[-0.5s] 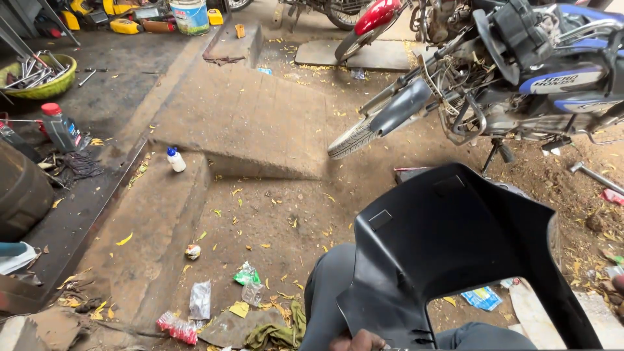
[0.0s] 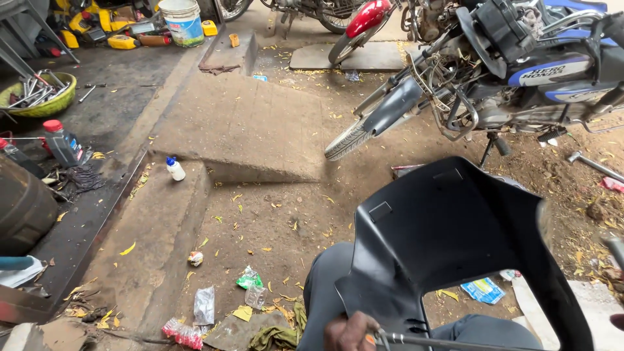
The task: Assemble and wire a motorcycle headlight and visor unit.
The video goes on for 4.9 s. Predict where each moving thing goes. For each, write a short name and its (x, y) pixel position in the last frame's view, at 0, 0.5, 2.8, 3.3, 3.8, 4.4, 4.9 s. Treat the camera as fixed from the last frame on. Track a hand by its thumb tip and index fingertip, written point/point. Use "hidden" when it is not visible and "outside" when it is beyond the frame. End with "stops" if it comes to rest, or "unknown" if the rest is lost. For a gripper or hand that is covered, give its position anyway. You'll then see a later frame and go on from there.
black plastic headlight visor: hidden (438, 276) (446, 279) (455, 280) (447, 281) (450, 283) (447, 276)
long T-handle socket wrench: hidden (460, 343) hidden hidden outside outside outside

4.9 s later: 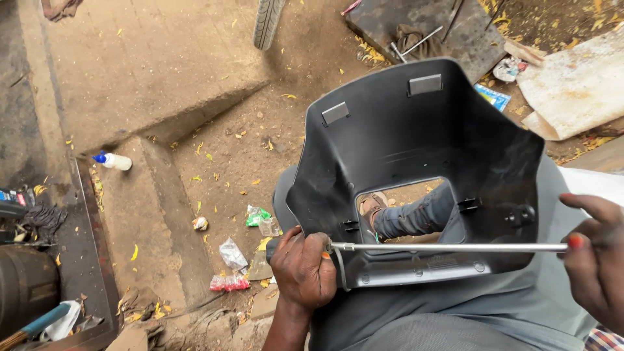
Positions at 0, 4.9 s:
black plastic headlight visor: (408, 174) (378, 200)
long T-handle socket wrench: (468, 248) (399, 294)
left hand: (324, 254)/(326, 239) (254, 243)/(259, 228)
right hand: (568, 241)/(566, 222) (465, 336)/(467, 323)

